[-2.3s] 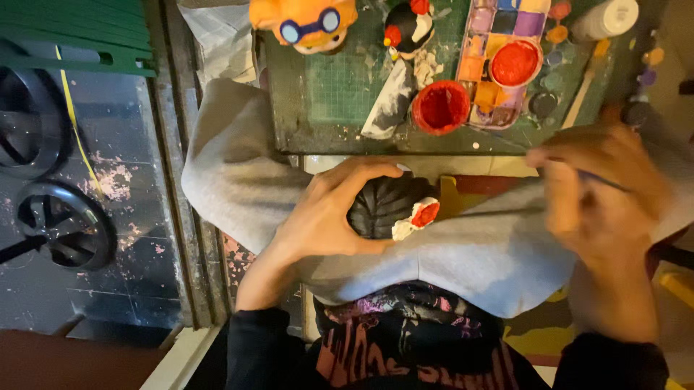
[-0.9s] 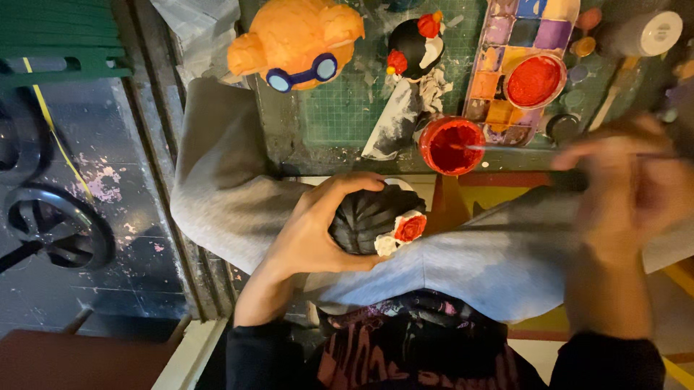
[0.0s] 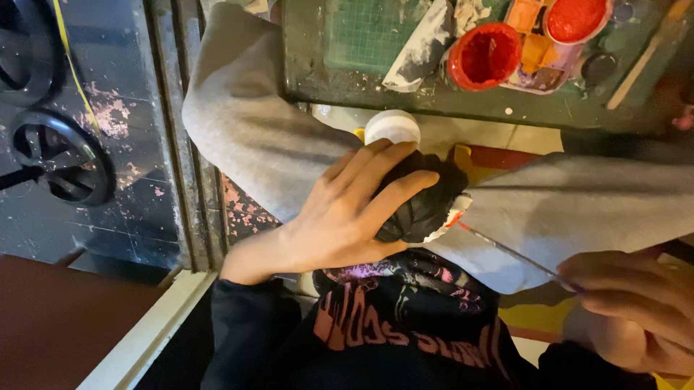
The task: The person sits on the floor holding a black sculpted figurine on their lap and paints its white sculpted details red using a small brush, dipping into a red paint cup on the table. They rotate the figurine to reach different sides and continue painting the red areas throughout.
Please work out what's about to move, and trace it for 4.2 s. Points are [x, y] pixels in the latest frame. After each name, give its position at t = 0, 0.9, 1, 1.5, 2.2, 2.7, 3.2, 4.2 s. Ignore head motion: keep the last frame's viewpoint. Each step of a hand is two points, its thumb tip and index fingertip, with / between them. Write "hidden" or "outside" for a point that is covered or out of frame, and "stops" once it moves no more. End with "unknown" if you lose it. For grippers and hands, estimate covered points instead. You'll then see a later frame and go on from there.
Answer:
black-haired white figurine with red flower: [418, 195] [419, 204] [419, 204] [421, 204] [419, 172] [438, 196] [439, 198] [429, 180]
thin blue paintbrush: [553, 276] [549, 281] [562, 279] [559, 288] [516, 252] [559, 280] [567, 294] [615, 261]
left hand: [406, 235]/[427, 173] [402, 253]/[444, 189] [402, 254]/[444, 190] [405, 247]/[431, 177] [435, 216]/[390, 133] [441, 242]/[416, 156] [439, 245]/[416, 160] [435, 225]/[441, 124]
right hand: [597, 298]/[599, 282] [587, 296]/[578, 283] [586, 297]/[575, 285] [592, 312]/[582, 292] [554, 306]/[557, 285] [600, 329]/[596, 301] [594, 320]/[588, 303] [634, 296]/[639, 262]

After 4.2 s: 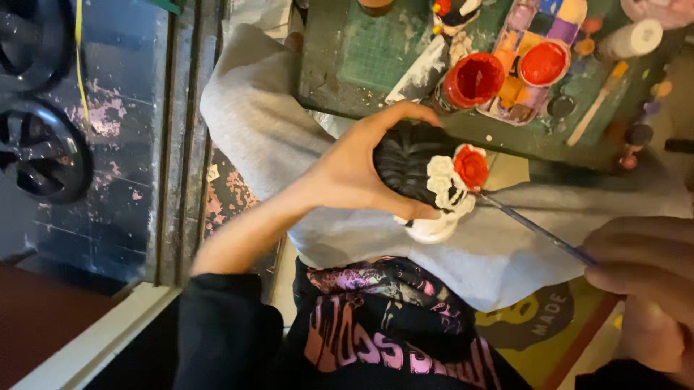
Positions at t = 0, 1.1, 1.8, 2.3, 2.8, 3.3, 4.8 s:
black-haired white figurine with red flower: [424, 173] [419, 176] [424, 178] [424, 185] [426, 186] [426, 186] [433, 200]
thin blue paintbrush: [575, 253] [569, 247] [581, 264] [558, 291] [553, 292] [552, 286] [590, 226]
left hand: [427, 214]/[437, 127] [416, 224]/[438, 139] [414, 226]/[437, 140] [410, 237]/[444, 155] [409, 239]/[446, 155] [406, 245]/[447, 162] [409, 245]/[452, 169]
right hand: [591, 283]/[594, 253] [605, 253]/[584, 249] [620, 272]/[604, 259] [595, 322]/[591, 309] [596, 341]/[581, 305] [585, 334]/[574, 295] outside/[649, 235]

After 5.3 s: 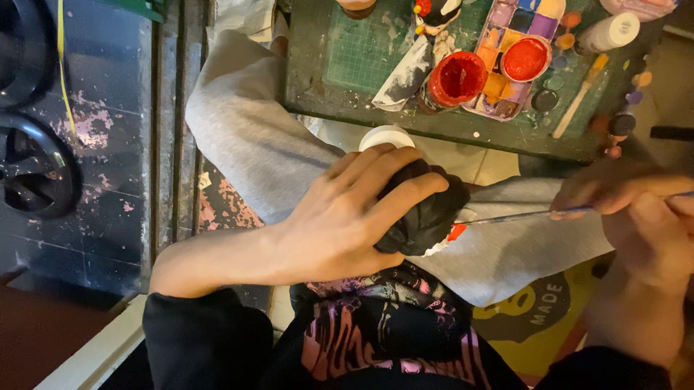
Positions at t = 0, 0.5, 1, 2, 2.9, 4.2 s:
black-haired white figurine with red flower: [419, 202] [418, 202] [410, 196] [408, 195] [407, 195] [408, 224]
thin blue paintbrush: [573, 210] [581, 224] [553, 275] [545, 285] [555, 270] [571, 221]
left hand: [396, 255]/[440, 177] [393, 262]/[442, 180] [390, 258]/[439, 172] [390, 254]/[440, 173] [386, 250]/[427, 175] [397, 272]/[429, 184]
right hand: [647, 204]/[606, 207] [672, 238]/[632, 234] [600, 292]/[586, 286] [583, 305]/[565, 290] [585, 305]/[581, 287] [662, 216]/[610, 215]

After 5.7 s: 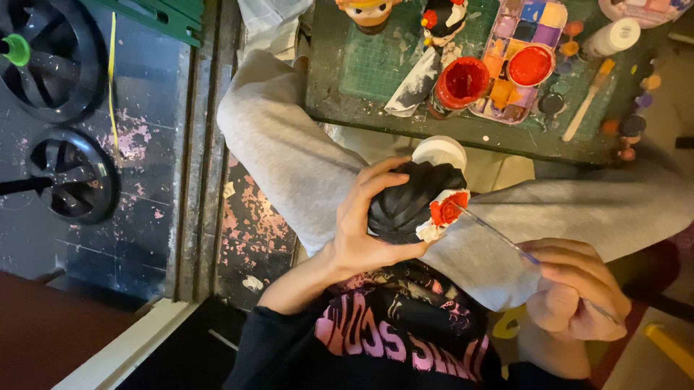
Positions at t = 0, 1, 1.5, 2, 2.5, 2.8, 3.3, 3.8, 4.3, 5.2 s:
black-haired white figurine with red flower: [419, 197] [415, 192] [406, 182] [404, 179] [405, 180] [407, 183] [409, 185] [417, 187] [415, 179] [408, 177]
thin blue paintbrush: [531, 259] [543, 257] [544, 258] [521, 272] [519, 266] [546, 263] [552, 256] [538, 280] [554, 280] [534, 273]
left hand: [427, 238]/[402, 175] [421, 233]/[405, 180] [408, 226]/[415, 186] [400, 228]/[423, 184] [403, 228]/[426, 186] [403, 216]/[428, 203] [402, 220]/[424, 210] [404, 226]/[431, 206] [413, 215]/[437, 206] [408, 214]/[432, 206]
right hand: [563, 283]/[549, 263] [573, 275]/[558, 253] [576, 283]/[562, 266] [537, 286]/[537, 274] [538, 280]/[535, 268] [576, 273]/[561, 262] [582, 258]/[570, 253] [566, 298]/[560, 286] [584, 295]/[573, 279] [563, 271]/[550, 263]

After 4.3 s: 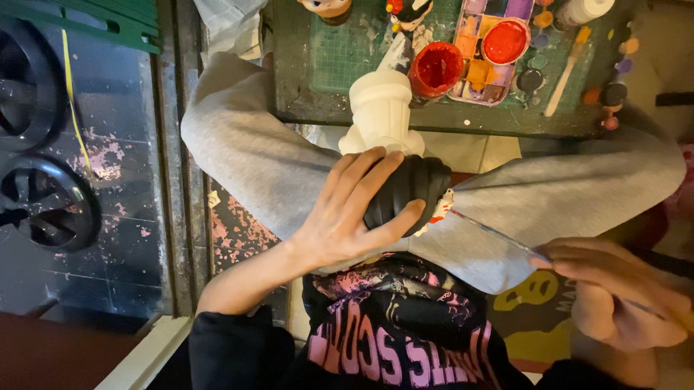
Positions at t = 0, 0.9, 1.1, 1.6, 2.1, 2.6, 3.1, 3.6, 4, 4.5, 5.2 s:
black-haired white figurine with red flower: [397, 173] [390, 172] [389, 170] [390, 173] [383, 172] [348, 155] [336, 132] [338, 128] [340, 129] [352, 138] [356, 140]
thin blue paintbrush: [548, 260] [526, 255] [526, 253] [527, 251] [555, 179] [466, 101] [463, 111] [460, 109] [559, 135] [530, 202] [530, 154]
left hand: [398, 210]/[421, 201] [394, 209]/[416, 201] [391, 208]/[414, 198] [388, 213]/[413, 196] [382, 211]/[404, 188] [348, 213]/[344, 149] [347, 183]/[329, 122] [348, 179]/[336, 116] [348, 185]/[345, 123] [337, 200]/[361, 147] [336, 197]/[369, 150]
right hand: [578, 273]/[566, 257] [555, 252]/[542, 244] [562, 250]/[549, 245] [560, 260]/[549, 251] [617, 164]/[587, 171] [459, 99]/[458, 87] [454, 108]/[454, 99] [449, 108]/[448, 95] [602, 118]/[578, 127] [588, 206]/[549, 204] [558, 167]/[547, 168]

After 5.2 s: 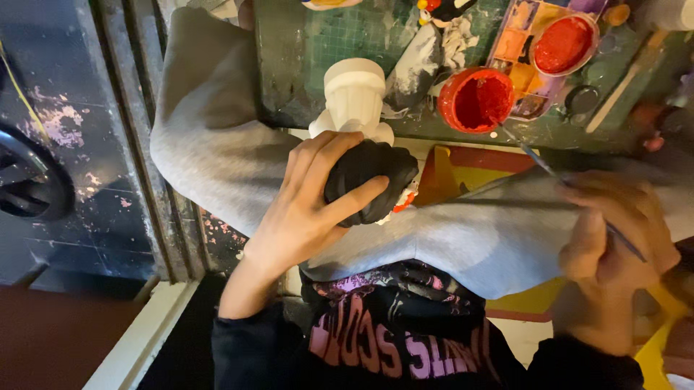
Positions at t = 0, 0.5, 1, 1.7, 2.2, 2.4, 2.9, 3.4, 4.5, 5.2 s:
thin blue paintbrush: [566, 184] [583, 195] [598, 180] [510, 235] [513, 235] [514, 240] [505, 245] [508, 243] [517, 223] [507, 233]
left hand: [340, 221]/[382, 182] [343, 216]/[383, 180] [344, 213]/[385, 177] [361, 208]/[400, 189] stops
right hand: [598, 210]/[582, 202] [613, 211]/[591, 201] [639, 204]/[598, 199] [531, 236]/[517, 236] [529, 239]/[519, 239] [524, 241]/[513, 239] [521, 245]/[511, 242] [521, 239]/[511, 236] [522, 209]/[509, 209] [512, 220]/[498, 217]

